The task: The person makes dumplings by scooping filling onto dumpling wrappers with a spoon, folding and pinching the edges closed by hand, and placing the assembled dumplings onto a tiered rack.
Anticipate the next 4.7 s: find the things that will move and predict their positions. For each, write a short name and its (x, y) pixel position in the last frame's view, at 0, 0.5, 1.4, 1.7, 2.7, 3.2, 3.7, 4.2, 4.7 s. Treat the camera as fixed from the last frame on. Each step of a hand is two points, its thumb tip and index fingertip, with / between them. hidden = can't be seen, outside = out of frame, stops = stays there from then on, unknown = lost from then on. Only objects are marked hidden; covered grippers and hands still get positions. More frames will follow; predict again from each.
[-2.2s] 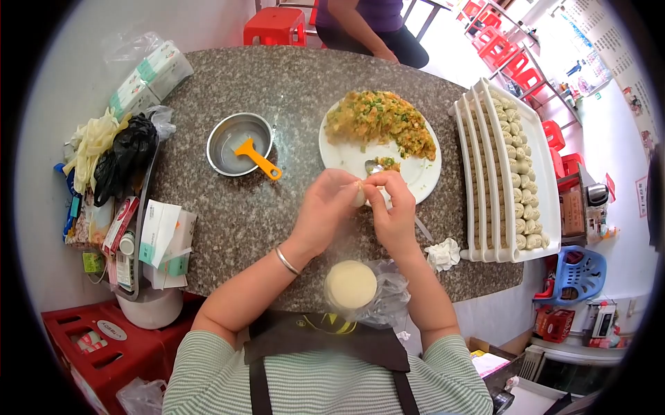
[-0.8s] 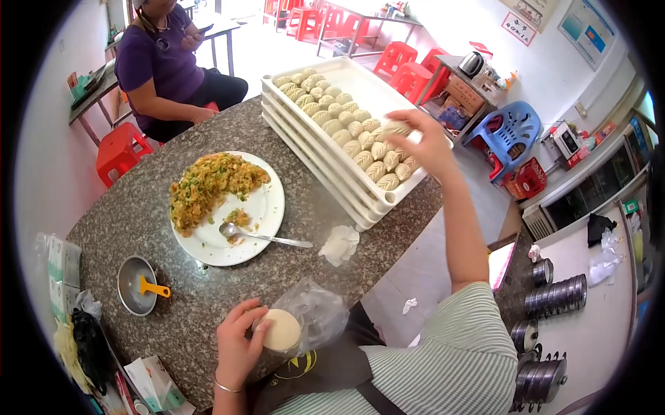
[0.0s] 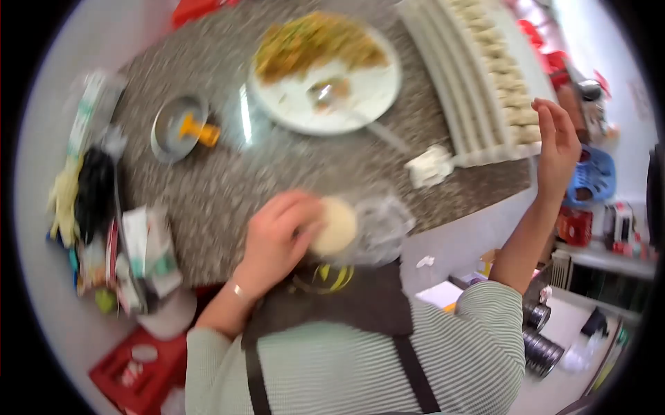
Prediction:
metal spoon: (364, 119) (364, 119) (332, 118) (350, 111) (328, 134) (328, 145) (328, 114) (329, 89) (329, 89)
dumpling wrapper / pleated dumpling: (331, 224) (328, 219) (302, 139) (299, 137) (297, 138) (283, 136) (283, 108) (304, 94) (311, 102)
left hand: (319, 223)/(316, 209) (312, 226)/(306, 214) (272, 134)/(292, 121) (272, 129)/(295, 117) (274, 134)/(289, 119) (255, 134)/(274, 121) (256, 101)/(279, 88) (292, 105)/(288, 80) (297, 118)/(298, 102)
right hand: (541, 108)/(537, 101) (339, 224)/(336, 214) (361, 144)/(353, 129) (375, 128)/(368, 116) (357, 153)/(348, 137) (363, 162)/(347, 155) (363, 138)/(353, 120) (325, 108)/(324, 93) (318, 94)/(315, 90)

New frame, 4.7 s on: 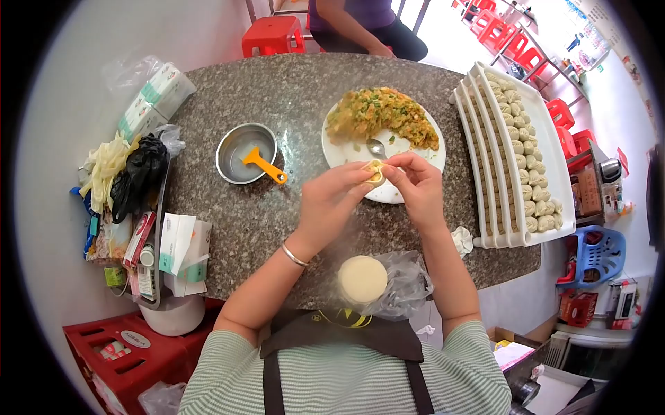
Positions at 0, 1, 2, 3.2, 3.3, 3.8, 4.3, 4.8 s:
dumpling wrapper / pleated dumpling: (374, 172) (376, 181) (373, 186) (374, 190) stops
right hand: (385, 170)/(383, 165) (386, 178)/(388, 175) (381, 181)/(382, 178) (382, 180)/(383, 178) (387, 178)/(388, 176) (381, 186)/(382, 181) (381, 183)/(382, 179) (383, 181)/(385, 180)

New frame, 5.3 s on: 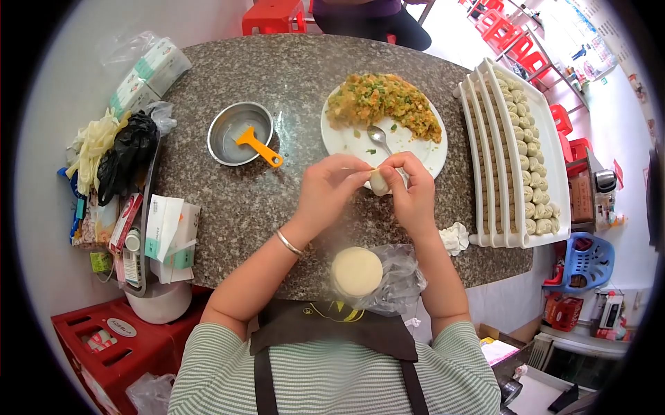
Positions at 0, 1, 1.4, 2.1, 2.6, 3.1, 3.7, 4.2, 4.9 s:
metal spoon: (392, 155) (392, 155) (392, 155) (392, 155) (392, 155) (392, 155) (392, 155) (431, 152) (401, 182)
dumpling wrapper / pleated dumpling: (378, 182) (368, 182) (378, 176) (453, 195) (555, 193) stops
dumpling wrapper / pleated dumpling: (356, 271) (356, 271) (356, 271) (356, 271) (356, 271) (357, 271) (359, 270) (358, 264) (323, 210)
left hand: (365, 175)/(367, 171) (364, 173)/(366, 165) (362, 166)/(379, 164) (373, 204)/(381, 198) (362, 270)/(366, 252) (363, 271)/(361, 257) (359, 262)/(360, 255) (357, 259)/(357, 257) (309, 202)/(324, 191)
right hand: (383, 171)/(387, 168) (376, 172)/(378, 170) (395, 158)/(391, 156) (447, 210)/(458, 180) (559, 182)/(559, 184) (554, 181)/(553, 196) (411, 198)/(424, 172) (447, 183)/(445, 170) (424, 212)/(422, 198)

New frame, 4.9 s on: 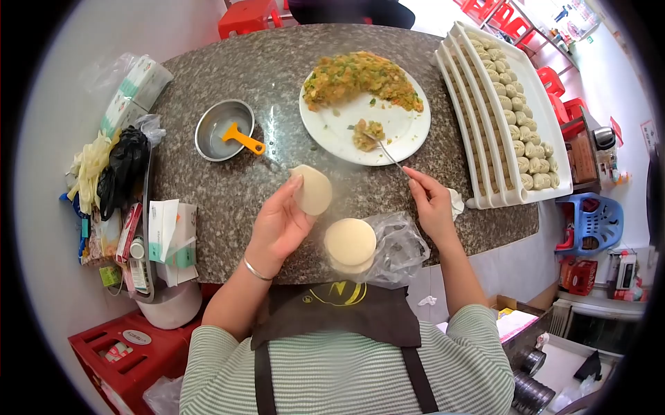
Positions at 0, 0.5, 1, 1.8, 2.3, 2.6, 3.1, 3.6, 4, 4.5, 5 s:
metal spoon: (389, 155) (380, 167) (367, 173) (356, 190) (375, 128) stops
dumpling wrapper / pleated dumpling: (311, 190) (336, 166) (336, 168) (325, 172) (352, 139) (355, 137) (351, 137) (353, 141) (347, 144) (352, 148) (355, 151)
left hand: (293, 181)/(307, 170) (318, 152)/(339, 147) (317, 155)/(336, 151) (302, 162)/(324, 156) (351, 146)/(351, 122) (347, 146)/(349, 126) (340, 146)/(342, 133) (341, 150)/(345, 138) (340, 150)/(338, 135) (340, 150)/(341, 138) (346, 155)/(346, 141)
right hand: (413, 180)/(409, 166) (401, 199)/(395, 184) (393, 202)/(386, 187) (386, 210)/(377, 196) (390, 152)/(391, 138) (369, 139)/(366, 133) (358, 133)/(356, 131) (363, 140)/(360, 136) stops

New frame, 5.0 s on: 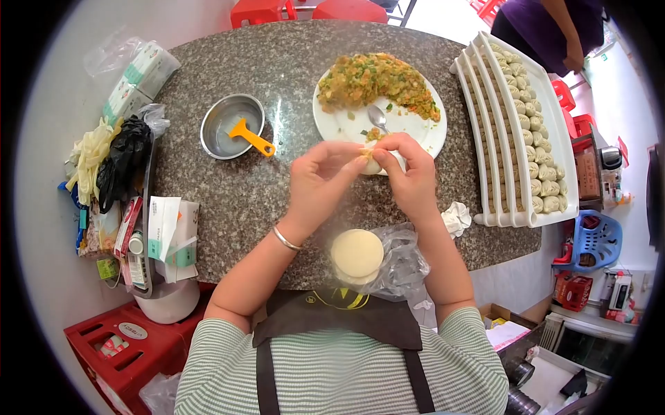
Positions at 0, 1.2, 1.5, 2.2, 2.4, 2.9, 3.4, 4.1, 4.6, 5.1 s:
dumpling wrapper / pleated dumpling: (370, 160) (376, 163) (375, 163) (376, 164) (378, 167) (375, 167) (377, 168) (376, 172) (370, 168) (364, 167)

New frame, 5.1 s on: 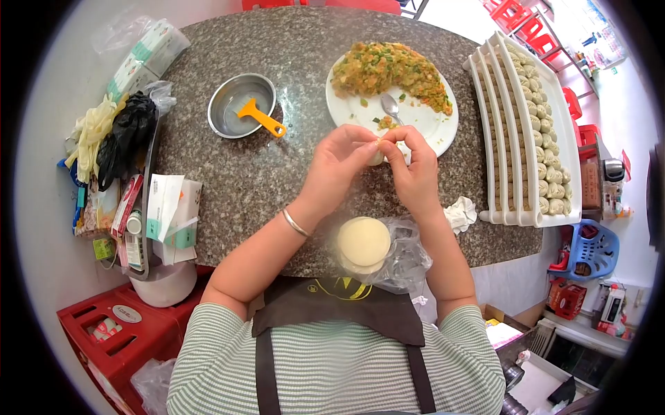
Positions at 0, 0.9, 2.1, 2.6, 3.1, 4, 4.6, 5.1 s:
metal spoon: (403, 127) (403, 127) (403, 127) (407, 114) (413, 128) (389, 177) (402, 161) (400, 157)
dumpling wrapper / pleated dumpling: (376, 154) (399, 150) (564, 163) stops
round dumpling wrapper: (364, 241) (364, 241) (371, 242) (371, 239) (339, 196) (364, 161) (366, 166) (360, 162)
left hand: (373, 146)/(374, 139) (383, 152)/(393, 130) (364, 240)/(370, 236) (363, 245)/(369, 243) (321, 184)/(335, 168) (349, 140)/(371, 133) (348, 147)/(367, 144) (344, 144)/(364, 140)
right hand: (384, 144)/(387, 143) (391, 166)/(398, 148) (419, 178)/(432, 146) (428, 141)/(422, 126) (438, 147)/(431, 135) (415, 207)/(407, 192) (422, 192)/(418, 178) (421, 190)/(416, 175)

